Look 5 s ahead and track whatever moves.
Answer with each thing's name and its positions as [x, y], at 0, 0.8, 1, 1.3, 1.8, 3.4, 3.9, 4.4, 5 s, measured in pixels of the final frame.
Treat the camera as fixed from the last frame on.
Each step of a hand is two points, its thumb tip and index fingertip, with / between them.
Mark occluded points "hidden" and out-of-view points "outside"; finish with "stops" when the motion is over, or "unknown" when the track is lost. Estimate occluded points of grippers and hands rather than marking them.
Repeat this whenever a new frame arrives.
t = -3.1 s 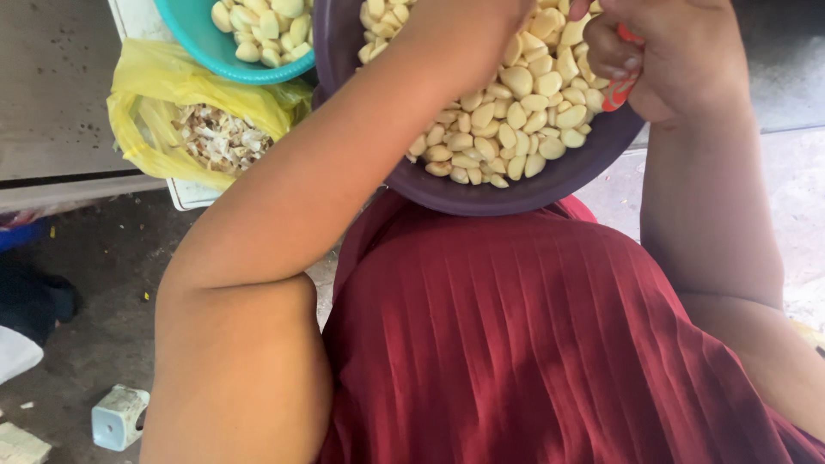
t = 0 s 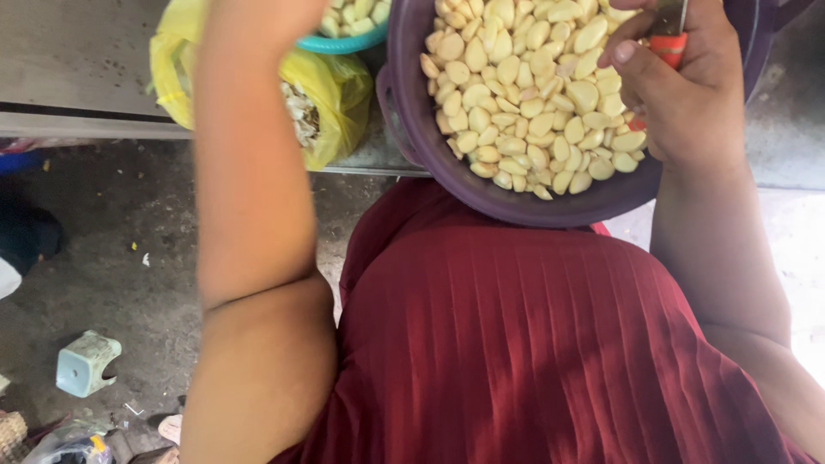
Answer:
small knife with orange handle: [668, 43] [625, 42] outside [522, 47] [392, 92] [382, 116] [695, 75] [658, 64] [627, 75]
peeled garlic clove: hidden [492, 54] [504, 37] [483, 20] [363, 65] [313, 81] hidden hidden hidden
right hand: [620, 44]/[631, 9] [580, 50]/[587, 12] [582, 55]/[573, 7] [532, 70]/outside [415, 114]/[382, 56] [382, 139]/[383, 70] [649, 94]/[691, 41] [634, 77]/[661, 21] [603, 91]/[617, 18]

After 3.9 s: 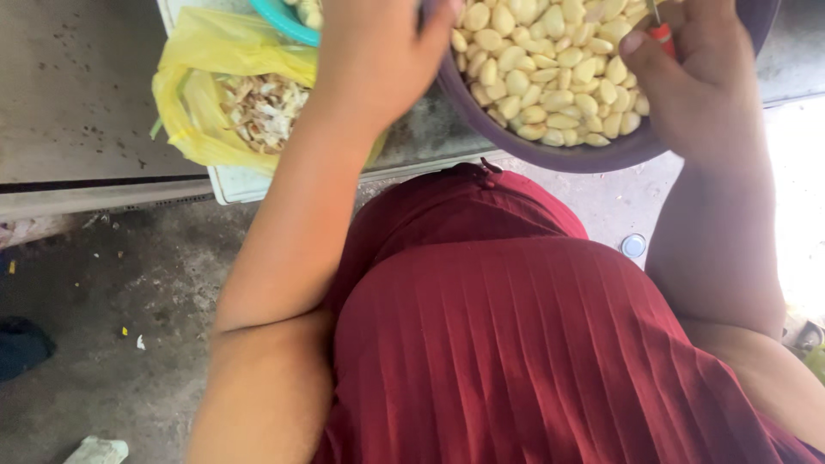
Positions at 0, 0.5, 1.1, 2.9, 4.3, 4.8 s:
small knife with orange handle: [659, 28] [621, 26] [595, 41] outside [506, 5] outside
left hand: [449, 13]/outside [466, 30]/[467, 19] [487, 66]/[477, 41] [329, 59]/[304, 31] [457, 33]/[458, 18] [520, 41]/outside
right hand: [620, 53]/outside [602, 42]/outside [575, 61]/outside [503, 28]/outside [503, 53]/outside outside

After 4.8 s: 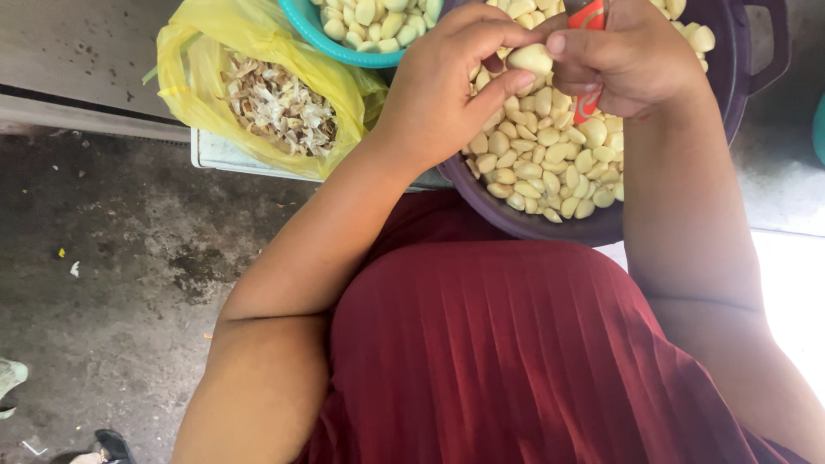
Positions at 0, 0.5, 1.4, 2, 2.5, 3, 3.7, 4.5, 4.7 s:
small knife with orange handle: [586, 13] [569, 33] [589, 25] hidden hidden [574, 6] [609, 18] [601, 27] [616, 28]
right hand: [558, 43]/[546, 35] [533, 83]/[561, 40] [559, 59]/[563, 54] [571, 23]/[586, 19] unknown

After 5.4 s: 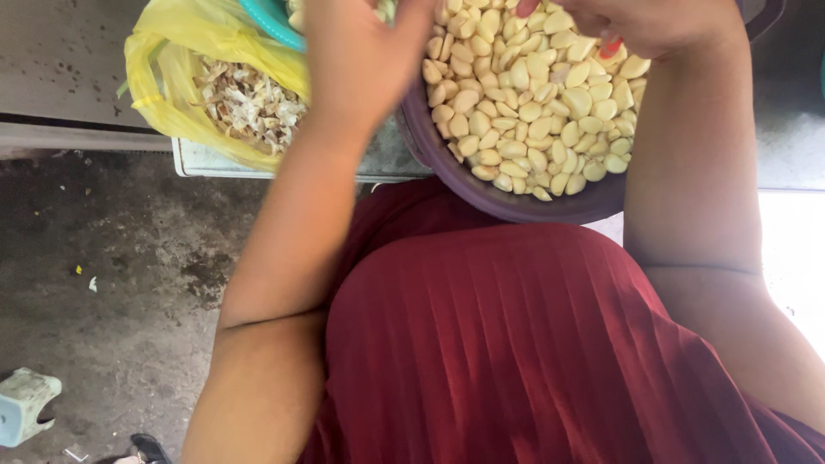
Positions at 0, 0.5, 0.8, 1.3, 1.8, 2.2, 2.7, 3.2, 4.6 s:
small knife with orange handle: [610, 46] [520, 8] outside [658, 16] [569, 23] [569, 33] [570, 43] [587, 41] [314, 93]
peeled garlic clove: hidden hidden [525, 23] [563, 48] hidden hidden hidden hidden hidden
peeled garlic clove: hidden hidden hidden hidden hidden hidden hidden [502, 24] [295, 83]
right hand: outside/[543, 2] [489, 54]/[510, 25] [536, 40]/[540, 12] [611, 38]/[591, 35] outside [591, 15]/outside [541, 76]/[557, 48] [542, 59]/outside [341, 113]/[310, 68]

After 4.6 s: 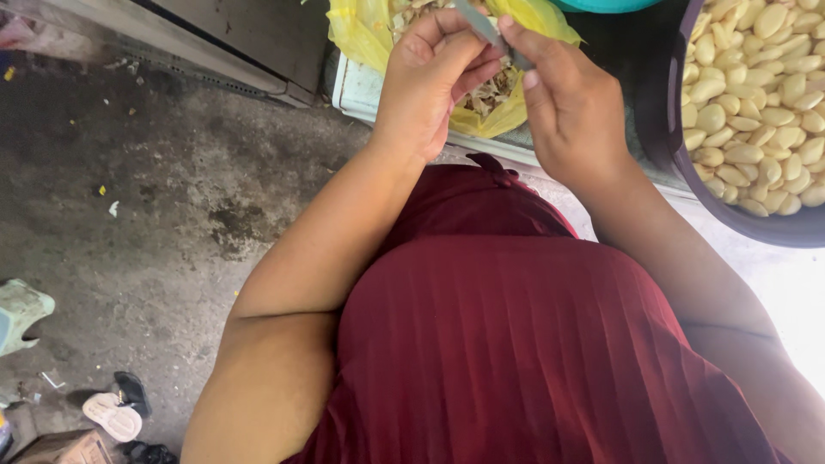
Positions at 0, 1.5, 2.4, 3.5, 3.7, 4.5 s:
small knife with orange handle: [508, 49] [515, 58] [674, 83] outside outside hidden
peeled garlic clove: [480, 36] [479, 56] outside hidden hidden hidden
left hand: [476, 32]/[481, 23] [477, 63]/[483, 33] outside outside outside outside
right hand: [527, 76]/[516, 21] [526, 65]/[503, 40] [644, 119]/outside outside outside outside

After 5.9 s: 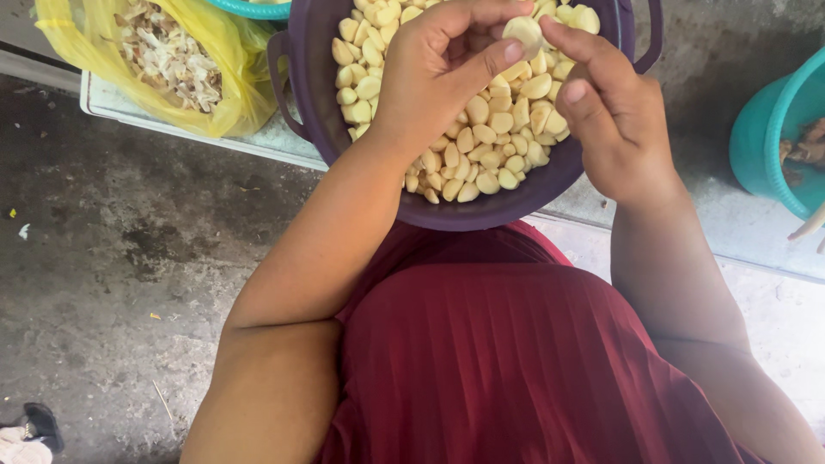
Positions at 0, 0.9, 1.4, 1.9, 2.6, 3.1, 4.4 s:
left hand: [516, 49]/[524, 13] [519, 50]/[528, 16] [524, 52]/[533, 18] [517, 52]/[524, 17] [509, 51]/[511, 21] [511, 49]/[513, 21] [520, 66]/[525, 27]

